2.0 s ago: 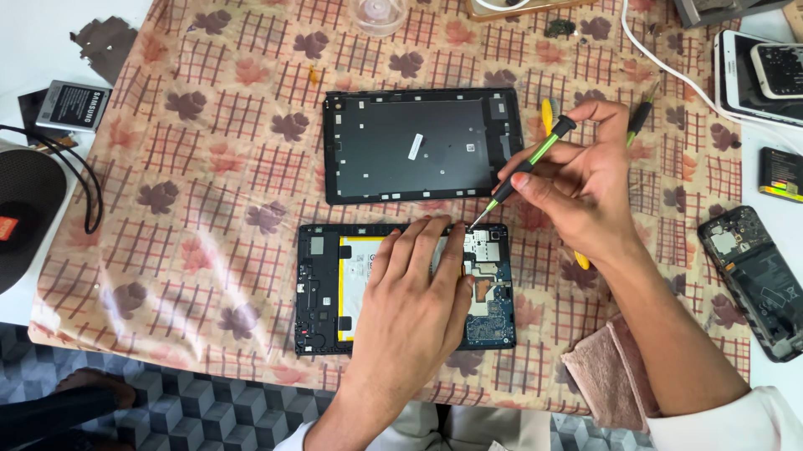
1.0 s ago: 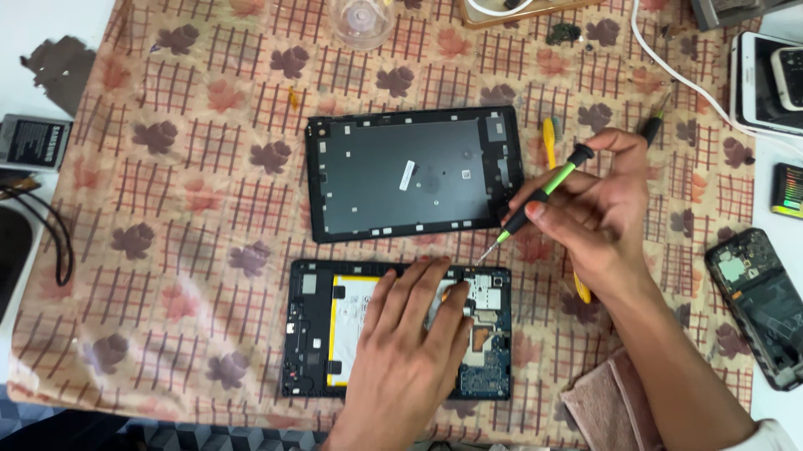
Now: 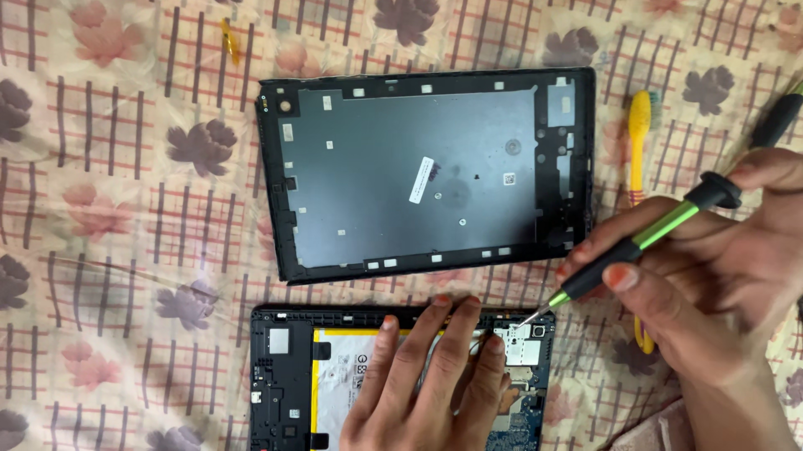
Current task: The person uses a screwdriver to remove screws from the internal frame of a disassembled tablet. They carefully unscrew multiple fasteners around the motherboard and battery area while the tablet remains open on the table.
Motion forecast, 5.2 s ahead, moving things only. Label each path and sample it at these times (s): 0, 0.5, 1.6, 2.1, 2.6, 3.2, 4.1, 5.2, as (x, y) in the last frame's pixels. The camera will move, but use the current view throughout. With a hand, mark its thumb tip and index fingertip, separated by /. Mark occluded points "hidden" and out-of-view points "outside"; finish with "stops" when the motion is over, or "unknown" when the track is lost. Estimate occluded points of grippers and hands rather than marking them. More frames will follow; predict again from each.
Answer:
black and green precision screwdriver: (630, 248) (618, 260) (569, 227) (569, 215) (579, 212) (570, 210) (572, 216) (577, 213)
left hand: (508, 382)/(489, 347) (509, 386)/(497, 352) (478, 348)/(482, 328) (481, 352)/(487, 328) (488, 353)/(491, 329) (488, 348)/(490, 306) (492, 346)/(485, 302) (467, 314)/(462, 306)
right hand: (628, 251)/(707, 148) (605, 274)/(594, 246) (560, 238)/(649, 167) (561, 222)/(649, 147) (567, 219)/(655, 143) (560, 214)/(649, 149) (560, 221)/(656, 154) (562, 223)/(661, 159)

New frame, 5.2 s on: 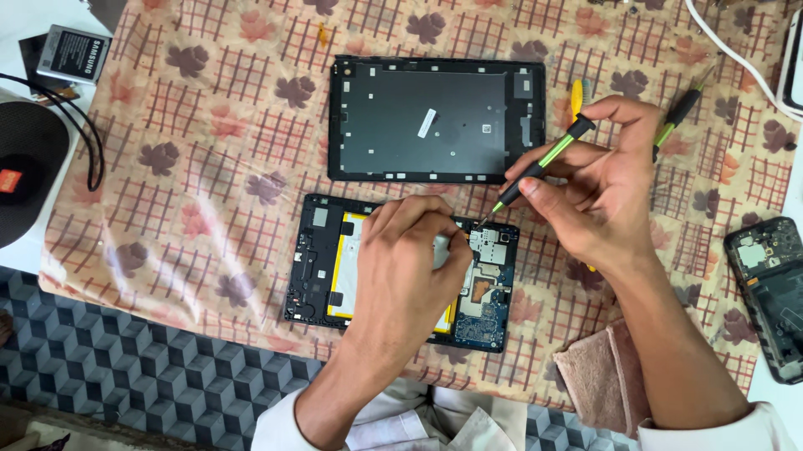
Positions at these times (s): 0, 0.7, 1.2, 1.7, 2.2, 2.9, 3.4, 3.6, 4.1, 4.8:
black and green precision screwdriver: (536, 168) (530, 169) (529, 169) (534, 168) (525, 169) (529, 169) (528, 171) (526, 171) (521, 195) (509, 195)
left hand: (454, 242)/(451, 235) (452, 242)/(448, 237) (455, 243)/(444, 239) (457, 241)/(449, 233) (448, 237)/(463, 220) (448, 247)/(466, 222) (447, 240)/(463, 221) (447, 241)/(462, 222) (450, 238)/(456, 207) (467, 242)/(460, 217)
right hand: (527, 178)/(587, 124) (522, 177)/(578, 121) (523, 177)/(578, 121) (528, 175)/(585, 120) (521, 178)/(574, 123) (522, 177)/(580, 128) (523, 178)/(582, 128) (520, 179)/(579, 130) (508, 213)/(557, 156) (485, 222)/(515, 180)

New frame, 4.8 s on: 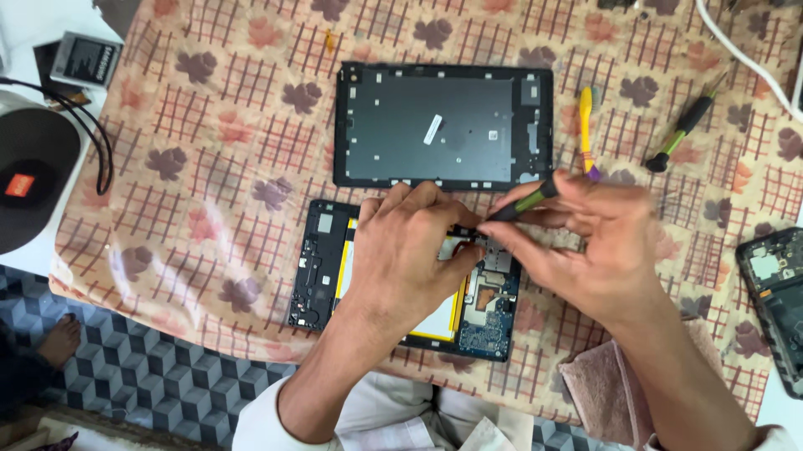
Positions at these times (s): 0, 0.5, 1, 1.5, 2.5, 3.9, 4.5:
black and green precision screwdriver: (521, 204) (540, 199) (540, 199) (537, 200) (531, 212) stops
right hand: (496, 231)/(527, 190) (522, 221)/(593, 165) (519, 218)/(595, 165) (514, 217)/(592, 164) (523, 233)/(578, 166) (493, 233)/(528, 188) (513, 237)/(556, 192)

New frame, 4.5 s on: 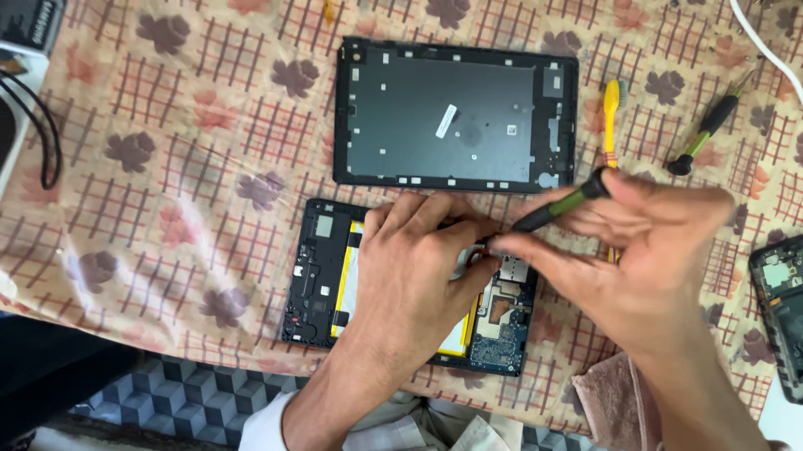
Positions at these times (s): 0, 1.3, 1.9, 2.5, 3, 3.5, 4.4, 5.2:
black and green precision screwdriver: (548, 210) (549, 209) (540, 196) (613, 128) (588, 140) (562, 145) (561, 142) (588, 170)
left hand: (491, 265)/(486, 236) (491, 263)/(485, 233) (488, 257)/(486, 227) (458, 244)/(474, 221) (470, 246)/(483, 230) (481, 261)/(484, 254) (479, 266)/(481, 253) (480, 266)/(472, 257)
right hand: (528, 237)/(584, 192) (531, 229)/(628, 178) (520, 228)/(583, 161) (596, 143)/(705, 111) (569, 144)/(626, 133) (553, 152)/(593, 143) (550, 149)/(588, 139) (582, 169)/(616, 149)

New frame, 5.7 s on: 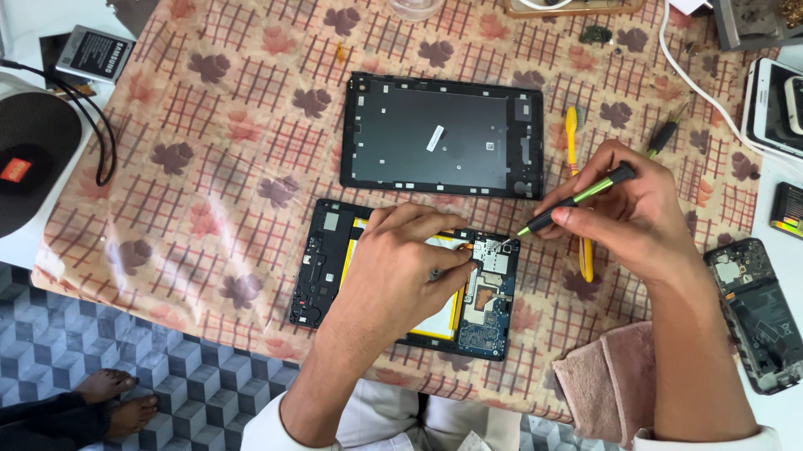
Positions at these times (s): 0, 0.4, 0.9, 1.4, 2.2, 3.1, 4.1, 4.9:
black and green precision screwdriver: (570, 203) (578, 202) (575, 205) (579, 208) (578, 213) (581, 214) (577, 219) (529, 214)
right hand: (563, 210)/(579, 192) (573, 208)/(588, 193) (570, 208)/(588, 193) (575, 213)/(587, 199) (575, 221)/(587, 207) (577, 224)/(590, 213) (573, 227)/(584, 213) (521, 223)/(533, 165)

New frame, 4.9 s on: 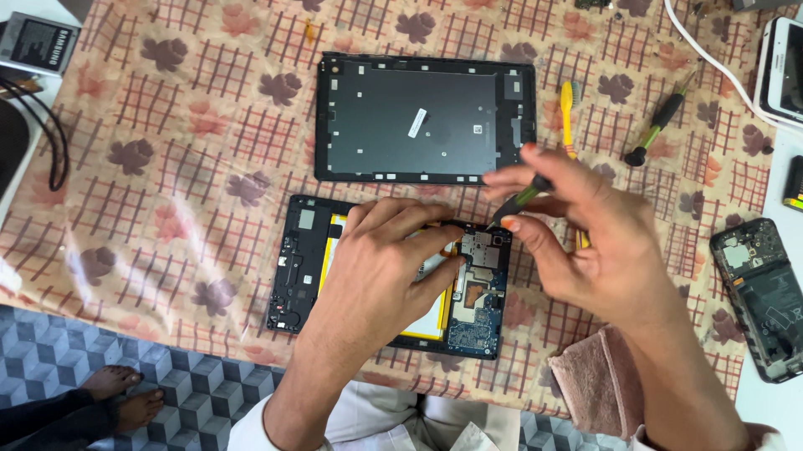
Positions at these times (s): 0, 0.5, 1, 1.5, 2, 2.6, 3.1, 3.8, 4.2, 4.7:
black and green precision screwdriver: (518, 202) (517, 210) (518, 194) (527, 200) (532, 199) (536, 193) (523, 185) (537, 193) (530, 185) (525, 153)
right hand: (510, 210)/(520, 148) (521, 232)/(536, 171) (501, 212)/(545, 155) (500, 217)/(563, 140) (514, 223)/(575, 168) (507, 217)/(584, 161) (491, 227)/(567, 162) (520, 211)/(588, 154) (505, 213)/(581, 154) (545, 157)/(601, 156)

